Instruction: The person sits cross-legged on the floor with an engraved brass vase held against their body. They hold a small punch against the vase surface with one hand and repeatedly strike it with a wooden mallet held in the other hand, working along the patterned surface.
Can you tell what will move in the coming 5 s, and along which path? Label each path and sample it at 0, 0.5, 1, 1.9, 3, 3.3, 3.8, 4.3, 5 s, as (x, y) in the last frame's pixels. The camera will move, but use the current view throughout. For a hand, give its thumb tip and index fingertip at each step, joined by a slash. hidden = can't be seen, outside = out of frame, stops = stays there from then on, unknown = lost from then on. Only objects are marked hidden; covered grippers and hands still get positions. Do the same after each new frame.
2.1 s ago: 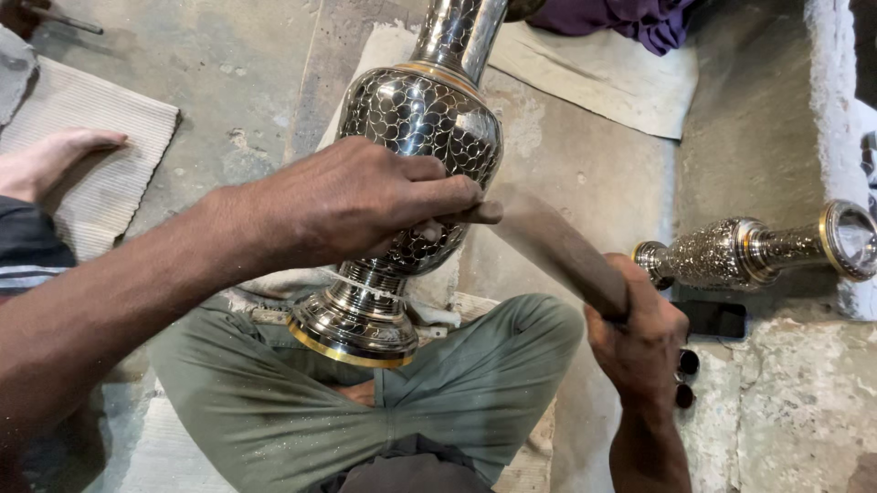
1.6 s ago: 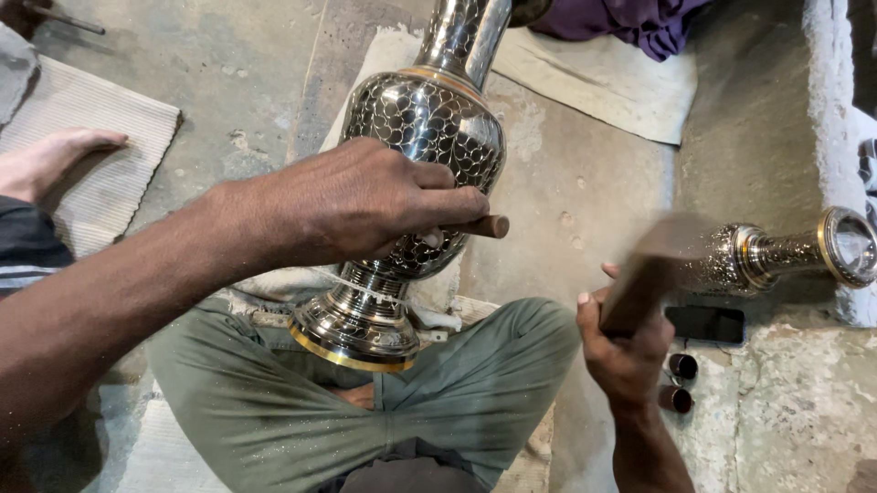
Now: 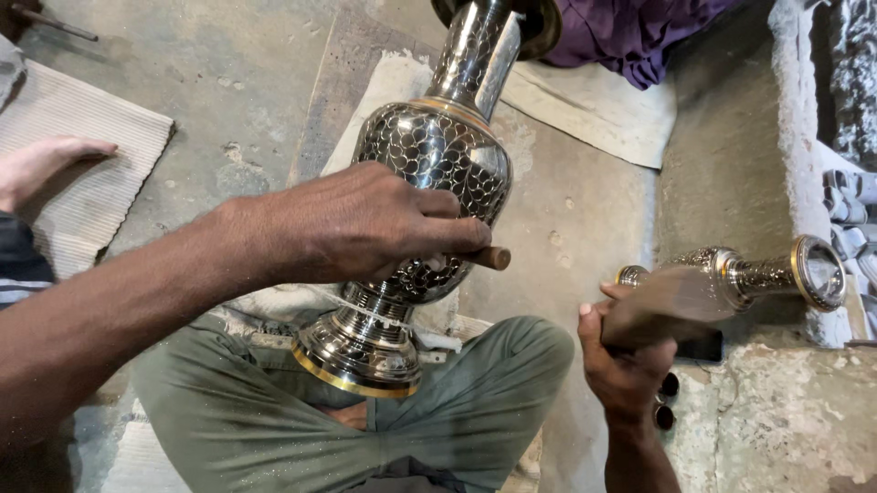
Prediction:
long wooden mallet stick: (652, 308) (579, 305) (565, 304) (553, 300) (579, 171) (490, 211) (544, 238) (473, 152) (569, 109)
small metal punch: (477, 255) (479, 263) (475, 264) (444, 219) (426, 222) (415, 231) (404, 203) (409, 193) (410, 199)
left hand: (440, 233)/(483, 231) (442, 240)/(494, 242) (445, 234)/(500, 245) (431, 240)/(435, 222) (404, 244)/(442, 198) (396, 250)/(439, 206) (401, 230)/(411, 191) (417, 227)/(424, 177) (407, 229)/(421, 180)
right hand: (589, 307)/(612, 285) (602, 315)/(622, 290) (600, 322)/(615, 287) (586, 309)/(608, 285) (565, 257)/(586, 239) (568, 251)/(575, 223) (570, 264)/(594, 232) (591, 228)/(600, 195) (584, 194)/(612, 176)

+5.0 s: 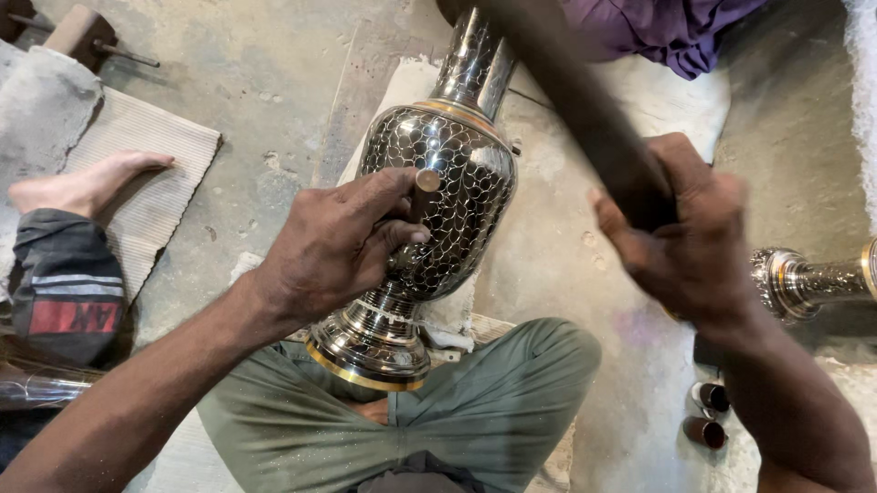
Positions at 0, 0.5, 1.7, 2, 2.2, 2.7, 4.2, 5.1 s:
long wooden mallet stick: (582, 103) (461, 134) (757, 278) (675, 297) (741, 349) (583, 312) (634, 321) (663, 366)
small metal punch: (419, 199) (421, 198) (459, 258) (467, 270) (471, 268) (478, 271) (488, 264) (436, 204)
left hand: (417, 229)/(429, 180) (409, 221)/(429, 184) (417, 255)/(464, 247) (428, 261)/(481, 247) (435, 268)/(486, 255) (438, 267)/(477, 251) (446, 257)/(499, 247) (437, 230)/(447, 186)
right hand: (600, 190)/(630, 171) (598, 204)/(606, 168) (584, 333)/(605, 312) (585, 327)/(598, 319) (602, 328)/(621, 317) (616, 329)/(632, 324) (615, 319)/(639, 306) (639, 308)/(690, 300)

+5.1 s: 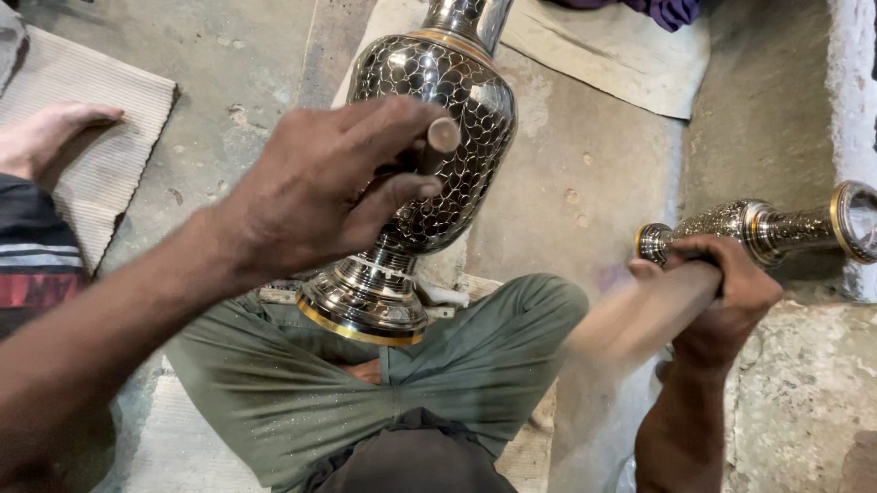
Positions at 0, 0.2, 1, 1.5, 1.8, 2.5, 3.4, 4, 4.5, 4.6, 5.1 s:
long wooden mallet stick: (647, 315) (755, 130) (538, 131) (541, 82) (467, 124) (746, 210) (496, 264) (462, 228) (495, 241) (485, 211) (636, 204)
small metal punch: (432, 155) (434, 150) (421, 155) (424, 157) (412, 171) (429, 225) hidden hidden hidden hidden (418, 213)
left hand: (433, 183)/(444, 133) (426, 177)/(444, 124) (410, 182)/(428, 134) (407, 193)/(430, 139) (403, 187)/(432, 119) (411, 241)/(431, 196) (413, 264)/(410, 223) (384, 237)/(393, 232) (399, 228)/(408, 220) (398, 230)/(420, 200) (394, 225)/(421, 188)
right hand: (626, 261)/(674, 252) (643, 245)/(661, 243) (620, 167)/(611, 139) (604, 174)/(612, 115) (604, 173)/(593, 128) (619, 295)/(635, 277) (619, 264)/(628, 255) (590, 261)/(600, 255) (587, 272)/(614, 254) (582, 270)/(602, 250) (580, 258)/(605, 252)

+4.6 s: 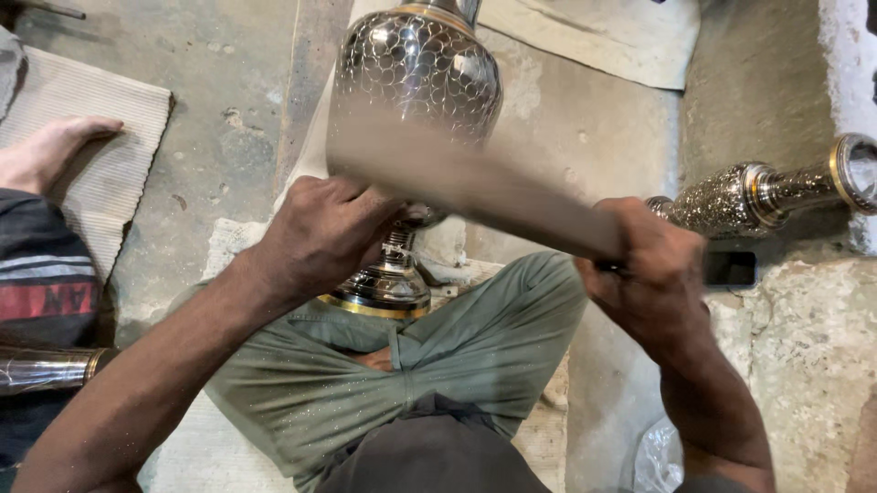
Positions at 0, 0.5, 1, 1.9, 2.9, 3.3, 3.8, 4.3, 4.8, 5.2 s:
long wooden mallet stick: (482, 189) (630, 165) (459, 186) (554, 218) (742, 335) (632, 297) (532, 257) (519, 263) (507, 262) (698, 156)
small metal punch: hidden (416, 195) (401, 189) (370, 177) (441, 223) (443, 225) (434, 229) (416, 234) (402, 240) (376, 99)
left hand: (397, 212)/(416, 180) (394, 209)/(417, 169) (402, 210)/(417, 190) (397, 194)/(386, 175) (400, 214)/(443, 196) (395, 206)/(439, 203) (398, 217)/(442, 203) (390, 211)/(440, 216) (381, 220)/(406, 222) (395, 133)/(377, 93)
right hand: (582, 239)/(600, 216) (578, 225)/(603, 216) (593, 223)/(603, 198) (587, 273)/(615, 236) (606, 252)/(619, 245) (589, 271)/(614, 246) (602, 253)/(610, 240) (600, 268)/(602, 254) (573, 266)/(579, 261) (562, 266)/(580, 239)

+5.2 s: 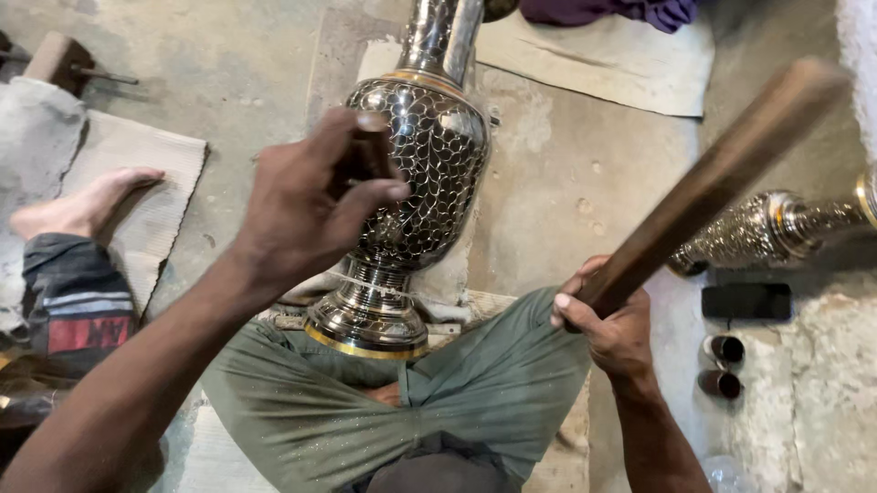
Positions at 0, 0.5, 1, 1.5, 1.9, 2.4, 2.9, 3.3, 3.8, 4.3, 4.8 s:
long wooden mallet stick: (706, 189) (611, 95) (508, 110) (508, 115) (499, 113) (593, 89) (622, 75) (528, 105) (517, 170) (494, 154) (503, 162)
small metal punch: (375, 148) (426, 150) (422, 157) (424, 158) (426, 160) (428, 164) (426, 169) (425, 174) (429, 179) (433, 185) (433, 185)
left hand: (394, 177)/(377, 143) (425, 190)/(433, 117) (421, 194)/(427, 133) (427, 195)/(433, 139) (425, 197)/(429, 148) (417, 203)/(432, 155) (422, 207)/(434, 152) (420, 210)/(434, 158) (415, 207)/(440, 156) (408, 190)/(446, 174) (390, 189)/(448, 167)
right hand: (570, 300)/(588, 273) (587, 213)/(601, 203) (584, 186)/(595, 166) (589, 194)/(604, 175) (583, 194)/(593, 171) (573, 190)/(589, 175) (577, 196)/(596, 167) (576, 205)/(588, 170) (577, 219)/(577, 183) (571, 220)/(577, 193) (578, 226)/(589, 188)

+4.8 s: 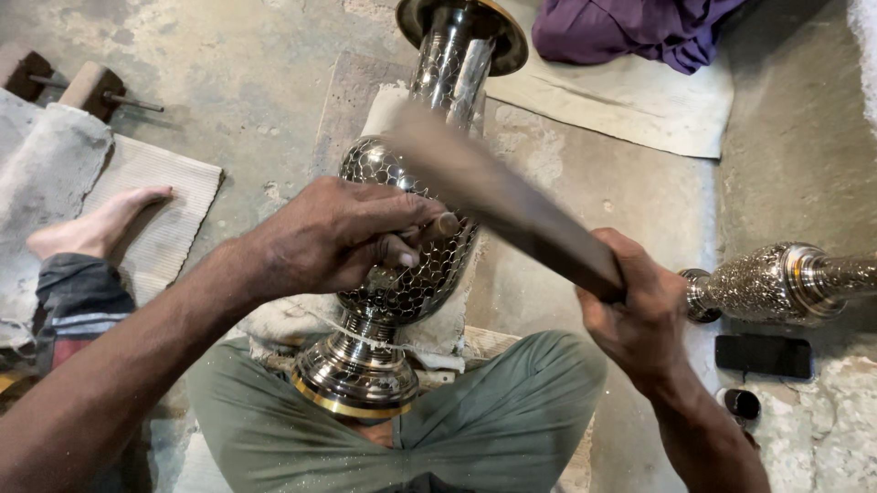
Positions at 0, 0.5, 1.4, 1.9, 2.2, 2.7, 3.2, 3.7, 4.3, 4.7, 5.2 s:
long wooden mallet stick: (507, 205) (563, 175) (483, 169) (515, 186) (531, 194) (517, 181) (636, 125) (476, 171) (583, 139) (475, 167) (511, 132)
small metal punch: (433, 230) (428, 217) (435, 207) (440, 212) (443, 205) (440, 198) (397, 201) (409, 207) stops
left hand: (390, 231)/(448, 214) (419, 245)/(432, 216) (427, 235)/(432, 207) (436, 233)/(454, 200) (436, 234)/(447, 193) (431, 231)/(439, 200) (404, 234)/(398, 216) (415, 233)/(425, 190) (408, 241)/(421, 188) (413, 227)/(425, 197) (405, 236)/(425, 197)
right hand: (582, 274)/(593, 239) (587, 268)/(611, 233) (581, 230)/(586, 219) (601, 248)/(613, 218) (582, 254)/(586, 222) (610, 250)/(614, 215) (592, 256)/(612, 225) (585, 234)/(584, 198) (584, 227)/(607, 199) (582, 237)/(580, 195) (588, 240)/(596, 182)

